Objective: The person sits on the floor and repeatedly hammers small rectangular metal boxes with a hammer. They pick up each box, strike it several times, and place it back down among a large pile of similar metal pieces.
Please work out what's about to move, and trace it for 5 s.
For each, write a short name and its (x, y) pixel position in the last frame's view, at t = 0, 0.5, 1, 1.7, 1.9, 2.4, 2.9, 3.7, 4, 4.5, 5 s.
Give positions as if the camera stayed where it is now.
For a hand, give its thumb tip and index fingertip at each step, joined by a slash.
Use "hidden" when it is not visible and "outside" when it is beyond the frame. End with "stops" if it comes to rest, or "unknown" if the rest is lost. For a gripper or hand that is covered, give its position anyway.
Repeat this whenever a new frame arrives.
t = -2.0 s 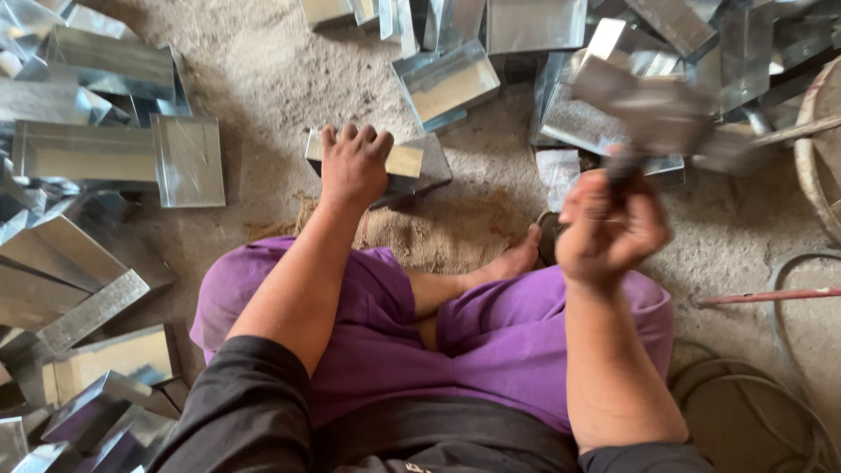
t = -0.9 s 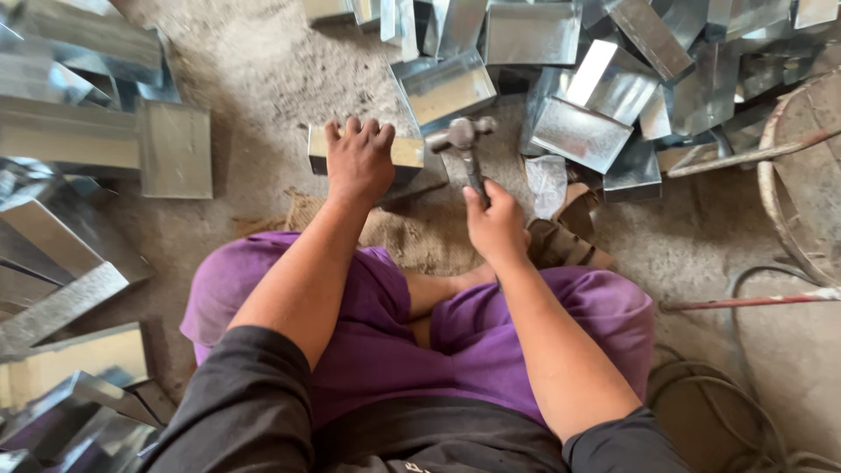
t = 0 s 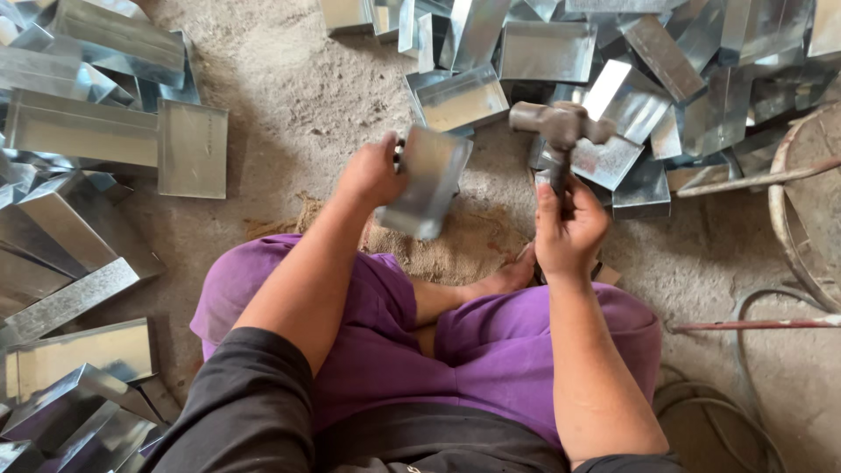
ball-peen hammer: (562, 134) (520, 138) (455, 168) (478, 140) (464, 154) (495, 136) (474, 163) (435, 224) (437, 226) (435, 225) (452, 228)
rectangular sheet-metal box: (423, 181) (391, 166) (391, 162) (370, 186) (374, 184) (389, 161) (383, 163) (535, 198) outside hidden hidden
left hand: (398, 170)/(392, 154) (407, 218)/(395, 128) (396, 213)/(383, 127) (385, 174)/(355, 144) (395, 173)/(365, 141) (396, 208)/(391, 123) (392, 208)/(383, 126) (475, 232)/(564, 152) outside (380, 184)/(365, 149) (364, 188)/(352, 139)
right hand: (543, 186)/(546, 175) (520, 186)/(531, 177) (479, 205)/(487, 192) (489, 189)/(491, 184) (480, 195)/(485, 187) (496, 182)/(500, 172) (479, 206)/(482, 215) (451, 244)/(446, 237) (452, 248)/(450, 219) (443, 251)/(448, 228) (454, 252)/(458, 229)

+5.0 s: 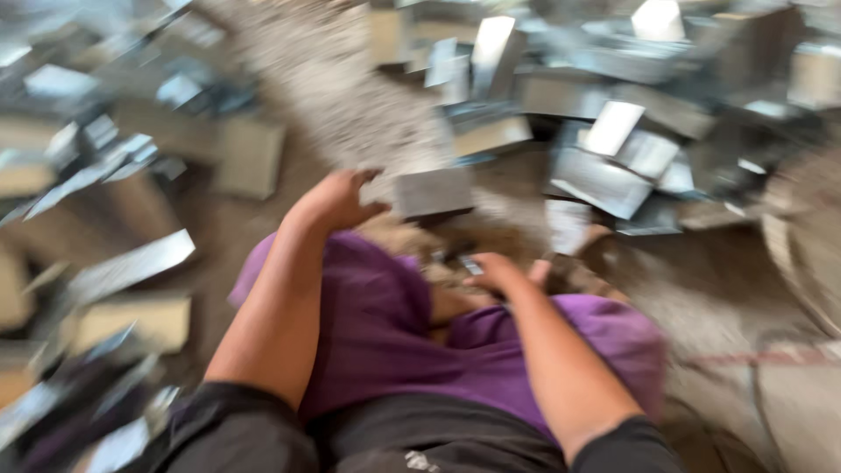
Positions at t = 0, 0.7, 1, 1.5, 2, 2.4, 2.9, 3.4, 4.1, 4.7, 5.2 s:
ball-peen hammer: (464, 261) (452, 242) (456, 242) (454, 244) (453, 246) (453, 246) (503, 217) (550, 172) (466, 186) (765, 204) (493, 170)
rectangular sheet-metal box: (131, 268) (131, 268) (131, 268) (112, 267) (135, 293) (163, 242) (389, 185) (397, 189) (407, 184) (395, 206) (394, 207)
rectangular sheet-metal box: hidden (89, 217) (87, 208) (113, 218) stops
left hand: (387, 209)/(381, 168) (163, 272)/(142, 274) (112, 217)/(27, 232) (216, 275)/(146, 236) (189, 304)/(177, 291) (187, 269)/(163, 247) (413, 208)/(426, 190) (406, 238)/(403, 159) (407, 229)/(408, 157) (404, 191)/(373, 176) (404, 193)/(376, 176)
right hand: (465, 284)/(470, 263) (461, 265)/(466, 240) (465, 266)/(470, 237) (459, 266)/(463, 236) (460, 267)/(464, 238) (460, 270)/(465, 240) (505, 248)/(504, 239) (524, 213)/(536, 200) (478, 227)/(481, 211) (643, 233)/(664, 208) (492, 221)/(499, 205)

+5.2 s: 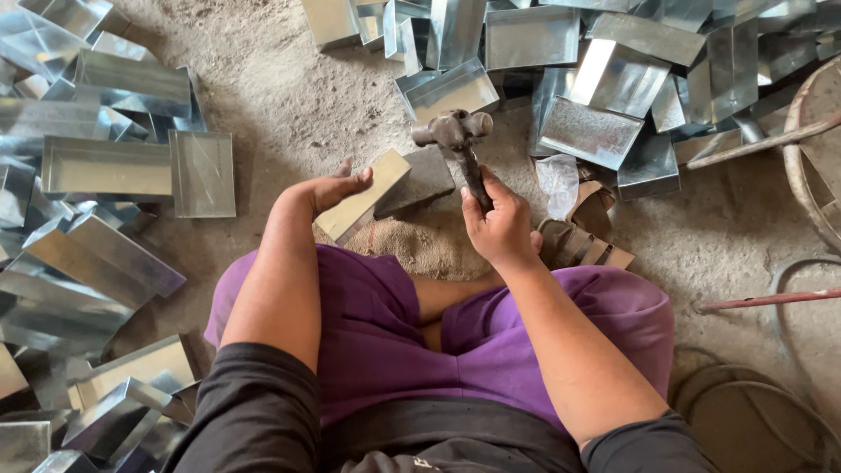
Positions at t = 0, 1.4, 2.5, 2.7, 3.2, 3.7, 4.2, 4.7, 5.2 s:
ball-peen hammer: (453, 137) (489, 117) (517, 109) (594, 92) (452, 140) (449, 154) (447, 148) (446, 143) (420, 167)
rectangular sheet-metal box: (363, 196) (411, 167) (376, 176) (376, 176) (369, 174) (371, 181) (368, 174) (357, 172) (361, 171)
left hand: (372, 177)/(343, 162) (382, 169)/(381, 138) (390, 167)/(402, 157) (383, 171)/(396, 163) (381, 167)/(391, 162) (374, 162)/(373, 149) (391, 178)/(362, 133) (376, 167)/(341, 133) (373, 170)/(340, 134)
right hand: (464, 194)/(468, 174) (491, 179)/(499, 159) (516, 177)/(528, 155) (547, 181)/(554, 162) (467, 190)/(474, 171) (466, 199)/(476, 186) (461, 192)/(471, 180) (461, 194)/(470, 181) (447, 211)/(455, 189)

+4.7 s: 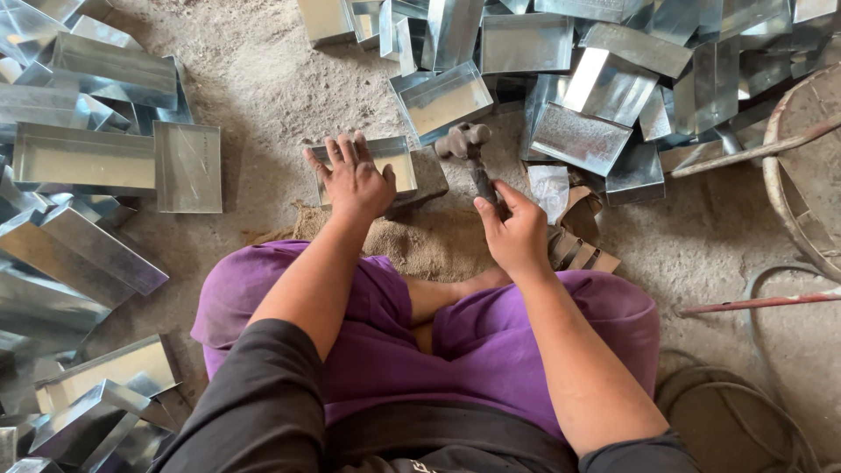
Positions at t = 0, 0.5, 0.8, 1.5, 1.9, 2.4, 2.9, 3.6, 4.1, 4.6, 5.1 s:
ball-peen hammer: (465, 146) (432, 169) (475, 151) (473, 153) (484, 143) (448, 151) (457, 153) (478, 139) stops
rectangular sheet-metal box: (367, 169) (370, 169) (373, 168) (384, 176) (366, 174) (369, 172) (372, 174) (368, 172) (391, 191) (371, 176) (371, 199)
left hand: (386, 166)/(352, 129) (383, 169)/(351, 130) (415, 195)/(366, 132) (372, 183)/(334, 124) (378, 158)/(387, 142) (383, 166)/(389, 161) (387, 168)/(391, 164) (380, 169)/(385, 156) (419, 200)/(394, 142) (377, 224)/(373, 139) (384, 219)/(352, 138)
right hand: (477, 197)/(485, 185) (457, 214)/(464, 193) (484, 198)/(489, 193) (482, 201)/(481, 195) (487, 197)/(488, 191) (461, 196)/(468, 196) (468, 195)/(472, 197) (483, 186)/(481, 194) (486, 194)/(483, 198) (487, 200)/(491, 188) (494, 199)/(495, 185)

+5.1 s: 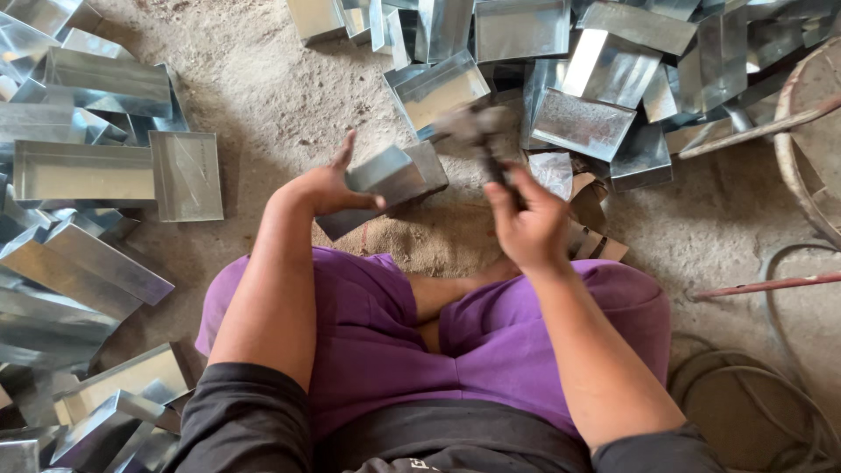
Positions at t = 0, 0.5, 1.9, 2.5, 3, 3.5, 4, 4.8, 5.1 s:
ball-peen hammer: (473, 129) (434, 135) hidden (468, 248) (471, 230) (465, 206) (467, 208) (465, 211) (461, 214)
rectangular sheet-metal box: (368, 191) (352, 189) (439, 206) hidden hidden hidden hidden hidden hidden
rectangular sheet-metal box: (72, 277) (72, 277) hidden hidden hidden (22, 286) (47, 268) (13, 347) outside
rectangular sheet-metal box: (110, 264) (110, 264) (110, 264) (110, 264) (110, 264) (96, 254) (134, 236) (217, 243) (217, 243)
left hand: (381, 211)/(346, 130) (359, 174)/(328, 154) (429, 249)/(457, 153) (412, 163)/(393, 112) (253, 250)/(223, 228) (140, 255)/(105, 269) (112, 243)/(48, 251) (87, 304)/(21, 305) outside
right hand: (488, 185)/(488, 171) (463, 181)/(467, 175) (438, 236)/(439, 234) (453, 237)/(452, 232) (470, 239)/(465, 204) (466, 231)/(472, 187) (468, 229)/(475, 187) (462, 233)/(466, 198) (461, 235)/(464, 198)

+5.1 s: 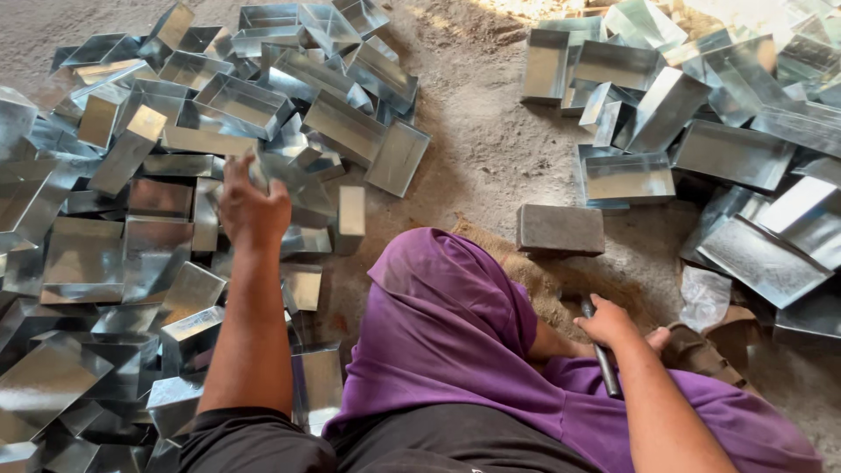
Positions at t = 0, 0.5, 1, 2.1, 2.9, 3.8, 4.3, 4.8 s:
ball-peen hammer: (583, 302) (627, 283) (703, 200) (614, 219) (673, 229) (662, 216) stops
rectangular sheet-metal box: (263, 181) (532, 198) (529, 212) (536, 211) (515, 230) (560, 202) stops
left hand: (271, 184)/(245, 149) (503, 185)/(490, 147) (535, 252)/(549, 176) (527, 248)/(542, 180) (536, 214)/(509, 200) (557, 248)/(542, 170) (556, 243)/(540, 166) (551, 238)/(543, 172)
right hand: (574, 320)/(593, 291) (619, 308)/(627, 294) (664, 260)/(714, 237) (615, 274)/(627, 256) (646, 260)/(653, 248) (651, 260)/(658, 258) (643, 253)/(656, 243) (651, 262)/(655, 259)

